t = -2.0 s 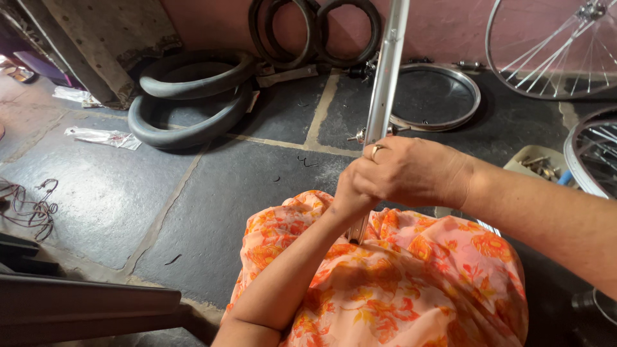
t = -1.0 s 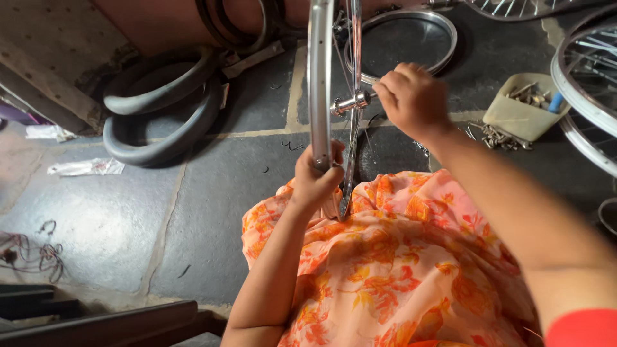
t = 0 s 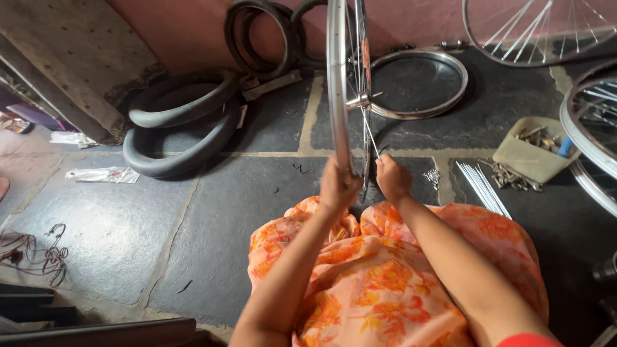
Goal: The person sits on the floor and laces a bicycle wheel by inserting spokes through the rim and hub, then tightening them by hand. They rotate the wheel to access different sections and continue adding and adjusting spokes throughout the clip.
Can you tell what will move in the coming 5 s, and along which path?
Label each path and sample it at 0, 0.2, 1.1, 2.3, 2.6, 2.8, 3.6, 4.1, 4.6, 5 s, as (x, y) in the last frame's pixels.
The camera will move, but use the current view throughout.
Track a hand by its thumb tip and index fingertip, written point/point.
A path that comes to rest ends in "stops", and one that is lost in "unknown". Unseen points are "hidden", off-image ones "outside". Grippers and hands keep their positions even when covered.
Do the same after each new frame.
partly laced bicycle wheel: (351, 99) (356, 102) (355, 128) (356, 132) (353, 122) (354, 116) (355, 127) stops
left hand: (355, 173)/(347, 156) (371, 178)/(358, 169) (369, 179)/(357, 163) (365, 187)/(363, 162) (352, 185)/(352, 158) (349, 182)/(349, 159) (366, 182)/(363, 158) (372, 175)/(366, 155) (374, 176)/(365, 159) (377, 181)/(368, 165)
right hand: (375, 156)/(379, 159) (380, 158)/(373, 158) (365, 141)/(356, 145) (421, 146)/(421, 147) (440, 180)/(440, 176) (435, 188)/(434, 187) (397, 155)/(399, 148) (358, 169)/(354, 167) (359, 172)/(361, 172) (362, 172)/(361, 171)

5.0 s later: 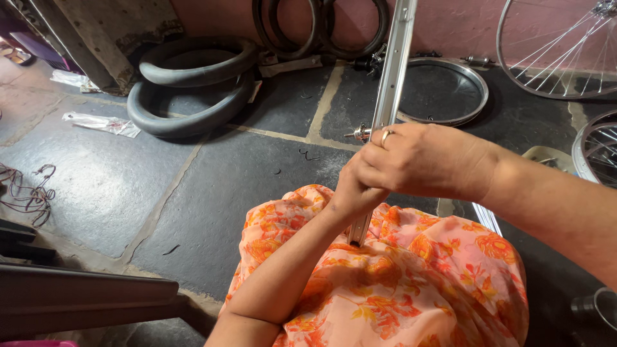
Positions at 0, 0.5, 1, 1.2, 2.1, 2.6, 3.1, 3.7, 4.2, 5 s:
partly laced bicycle wheel: (382, 116) (385, 116) (382, 116) (381, 116) (370, 125) (362, 124) (370, 111) (366, 115) (369, 108) (380, 112)
left hand: (391, 178)/(385, 160) (391, 177)/(383, 157) (391, 175)/(384, 157) (390, 177)/(381, 159) (368, 182)/(372, 159) (360, 178)/(366, 155) (372, 130)/(372, 99) (366, 194)/(370, 167) (352, 167)/(363, 129) (362, 182)/(354, 156)
right hand: (385, 164)/(384, 162) (380, 165)/(384, 163) (381, 164)/(384, 164) (378, 167)/(382, 166) (379, 145)/(382, 142) (362, 148)/(365, 138) (359, 154)/(363, 148) (357, 171)/(359, 171) (362, 146)/(362, 154) (389, 123)/(386, 127)

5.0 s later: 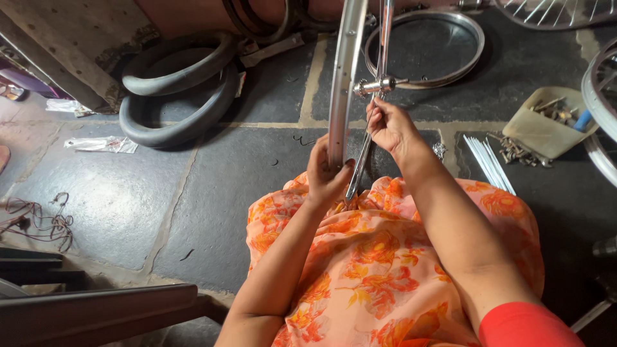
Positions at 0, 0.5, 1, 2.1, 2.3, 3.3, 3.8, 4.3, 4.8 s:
partly laced bicycle wheel: (362, 87) (365, 93) (365, 98) (372, 97) (374, 99) (349, 100) (345, 82) (347, 76) (349, 92)
left hand: (353, 162)/(340, 138) (373, 153)/(364, 131) (375, 158)/(364, 135) (379, 174)/(363, 164) (380, 172)/(363, 164) (357, 133)/(356, 123) (345, 126)/(346, 115) (344, 129)/(343, 117) (360, 131)/(357, 121)
right hand: (375, 95)/(373, 100) (382, 100)/(380, 104) (382, 107)/(378, 112) (383, 117)/(369, 114) (385, 118)/(371, 115) (455, 146)/(456, 144) (444, 165)/(441, 159) (443, 154)/(445, 159) (410, 128)/(408, 125)

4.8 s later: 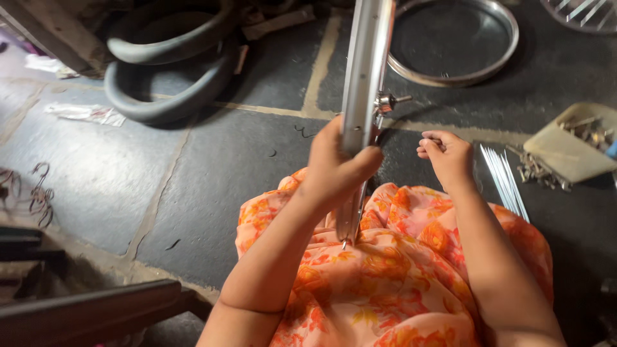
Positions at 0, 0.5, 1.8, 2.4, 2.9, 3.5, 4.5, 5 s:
partly laced bicycle wheel: (366, 102) (363, 116) (378, 108) (379, 110) (380, 105) (370, 110) (369, 113) (354, 94)
left hand: (374, 150)/(372, 137) (387, 156)/(380, 143) (391, 166)/(383, 148) (391, 172)/(382, 153) (389, 172)/(380, 158) (381, 170)/(375, 161) (374, 168)/(347, 108) (351, 115)/(354, 88)
right hand: (425, 137)/(424, 133) (367, 169)/(353, 160) (372, 174)/(377, 172) (371, 185)/(369, 180) (369, 179)/(373, 173) (361, 177)/(359, 171) (361, 203)/(380, 162) (346, 217)/(336, 213)

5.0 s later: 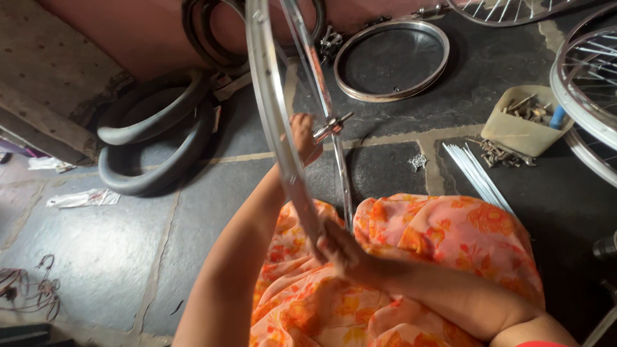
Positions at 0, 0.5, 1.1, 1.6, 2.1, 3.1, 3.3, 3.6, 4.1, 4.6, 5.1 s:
partly laced bicycle wheel: (308, 127) (309, 113) (313, 124) (307, 121) (297, 119) (312, 128) (306, 121) (292, 118) (294, 124) (294, 126) (288, 124)
left hand: (317, 145)/(313, 122) (329, 117)/(317, 117) (327, 125)/(312, 123) (325, 129)/(314, 130) (305, 122)/(299, 122) (331, 124)/(329, 127) (327, 129)/(317, 130) (320, 127)/(306, 122) (309, 120)/(306, 124) (319, 127)/(310, 126) (310, 130)/(302, 131)
right hand: (321, 239)/(313, 238) (332, 247)/(329, 245) (354, 129)/(347, 117) (296, 153)/(283, 141) (338, 244)/(327, 240) (339, 98)/(319, 89) (298, 151)/(270, 141) (306, 253)/(296, 236) (324, 249)/(319, 246) (334, 217)/(331, 213) (458, 178)/(459, 168)

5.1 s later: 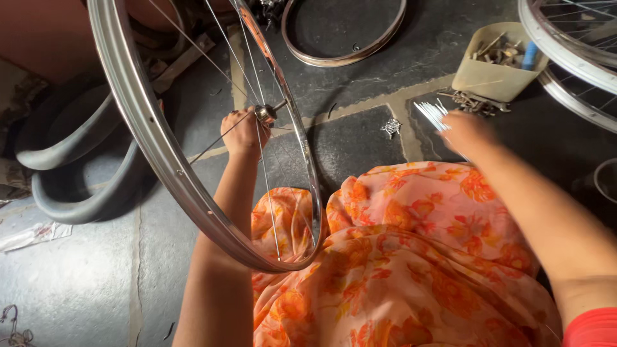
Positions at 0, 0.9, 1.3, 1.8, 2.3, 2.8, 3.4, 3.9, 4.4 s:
partly laced bicycle wheel: (241, 114) (237, 115) (239, 117) (247, 122) (253, 124) (265, 130) (264, 133) (253, 138) (250, 136)
single metal spoke: hidden (453, 131) (439, 56) (355, 157) (356, 168) (332, 172) (332, 172) (331, 185) (322, 187)
left hand: (268, 115)/(259, 118) (270, 114)/(259, 116) (268, 117)/(261, 115) (269, 112)/(263, 114) (275, 111)/(267, 113) (274, 122)/(275, 124) (277, 124)/(275, 120) (316, 195)/(307, 185) (313, 192)/(310, 191)
right hand: (434, 138)/(434, 126) (462, 139)/(465, 139) (456, 97)/(458, 102) (327, 173)/(331, 171) (328, 182)/(326, 184) (300, 128)/(293, 100) (295, 131)/(286, 111) stops

